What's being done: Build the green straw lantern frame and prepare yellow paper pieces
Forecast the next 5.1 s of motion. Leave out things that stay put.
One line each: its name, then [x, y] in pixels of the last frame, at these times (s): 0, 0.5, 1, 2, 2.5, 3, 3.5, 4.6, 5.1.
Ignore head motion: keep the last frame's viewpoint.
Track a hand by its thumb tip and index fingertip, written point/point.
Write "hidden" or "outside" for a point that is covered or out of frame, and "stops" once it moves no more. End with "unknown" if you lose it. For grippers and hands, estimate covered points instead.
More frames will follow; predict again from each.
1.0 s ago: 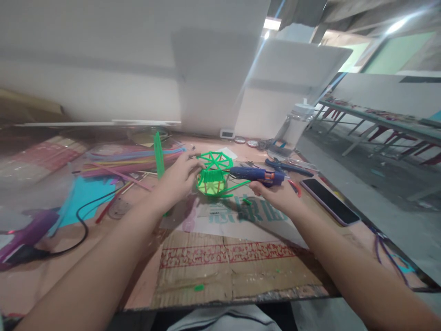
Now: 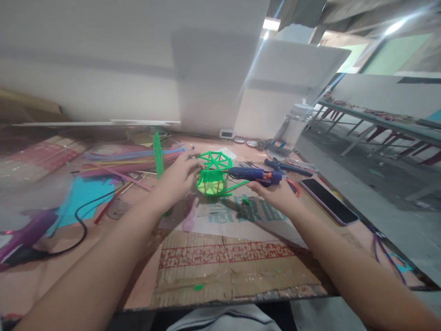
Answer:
blue hot glue gun: [255, 175] [255, 175] [256, 176] [253, 177] [255, 175] [255, 176] [254, 178] [255, 177] [279, 147]
right hand: [245, 181]/[250, 181] [244, 181]/[250, 183] [244, 183]/[252, 182] [243, 185]/[252, 186] [244, 183]/[252, 182] [244, 183]/[250, 179] [244, 185]/[245, 175] [244, 184]/[248, 177] [266, 155]/[262, 161]

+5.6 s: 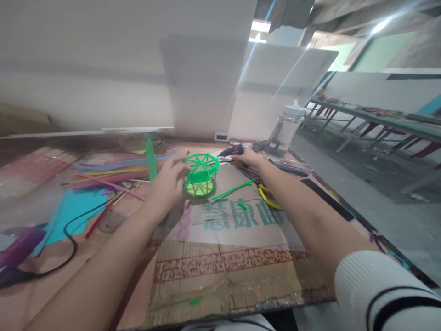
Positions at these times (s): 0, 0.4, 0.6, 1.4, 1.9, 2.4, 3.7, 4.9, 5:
green straw lantern frame: [202, 175] [201, 174] [201, 175] [210, 182] stops
blue hot glue gun: [245, 152] [234, 152] stops
short green straw piece: [222, 200] [222, 200] [222, 198] [223, 186] [218, 187] [222, 191] [219, 194] stops
left hand: [183, 174]/[192, 172] [184, 173]/[192, 172] [184, 166]/[189, 165] [209, 182]/[206, 186] [207, 183]/[209, 180] [209, 192]/[214, 187] [210, 194]/[218, 190] [213, 188]/[216, 188] [213, 188]/[216, 188]

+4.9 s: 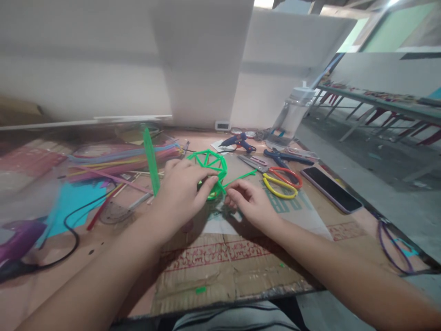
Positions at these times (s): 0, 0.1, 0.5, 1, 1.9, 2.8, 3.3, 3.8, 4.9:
left hand: [216, 177]/[219, 178] [216, 177]/[219, 178] [216, 178]/[215, 182] [212, 176]/[218, 176] [211, 181]/[218, 178] [210, 177]/[216, 179] [211, 176]/[217, 177] [212, 176]/[217, 177] [188, 189]/[202, 171]
right hand: [224, 192]/[227, 195] [222, 192]/[225, 200] [216, 190]/[223, 201] [218, 188]/[223, 201] [218, 187]/[225, 201] [228, 193]/[224, 188] [220, 200]/[217, 193] [223, 195]/[219, 192] [226, 182]/[222, 180]

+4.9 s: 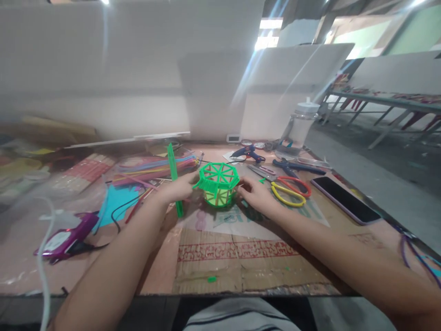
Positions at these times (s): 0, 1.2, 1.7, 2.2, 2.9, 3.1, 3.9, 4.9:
green straw lantern frame: [218, 184] [221, 182] [220, 182] [226, 182] [228, 183] [229, 183] [229, 184] [224, 186]
left hand: [203, 193]/[214, 179] [209, 177]/[205, 184] [202, 166]/[198, 172] [209, 174]/[212, 172] [229, 189]/[225, 188] [231, 191]/[227, 191] [227, 188]/[228, 191] [195, 159]/[197, 168]
right hand: [235, 189]/[232, 187] [238, 188]/[231, 190] [237, 188]/[230, 189] [243, 183]/[235, 180] stops

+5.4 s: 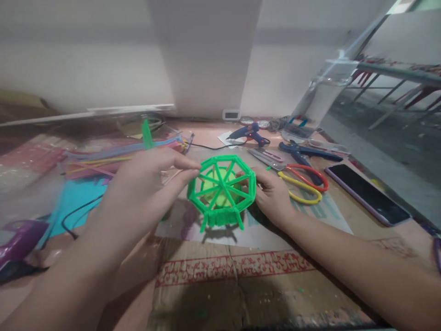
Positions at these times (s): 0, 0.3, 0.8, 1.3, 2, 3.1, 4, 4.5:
green straw lantern frame: [221, 189] [225, 188] [223, 186] [223, 186] [223, 185] [222, 180] [221, 179] [216, 177]
left hand: [196, 169]/[197, 173] [197, 203]/[209, 199] [196, 198]/[205, 198] [199, 199]/[209, 198] [200, 194]/[208, 185] [190, 181]/[190, 180] [188, 178]/[190, 170] [192, 180]/[194, 183]
right hand: [245, 181]/[237, 182] [245, 179]/[237, 183] [244, 179]/[236, 182] [244, 179]/[237, 184] [244, 178]/[236, 182] [243, 177]/[233, 176] [242, 176]/[233, 173] [266, 153]/[264, 155]

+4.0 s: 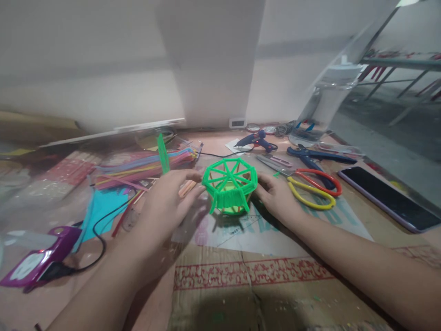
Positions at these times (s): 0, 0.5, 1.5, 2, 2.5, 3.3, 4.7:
left hand: [200, 186]/[201, 179] [203, 188]/[205, 190] [182, 178]/[187, 176] [208, 188]/[212, 177] [219, 206]/[223, 192] [209, 212]/[226, 201] [233, 210]/[234, 208]
right hand: [250, 183]/[241, 180] [272, 159]/[270, 161] [285, 169]/[280, 169] [264, 175]/[259, 191] [266, 202]/[253, 196] [266, 204]/[253, 204] [238, 216]/[233, 222]

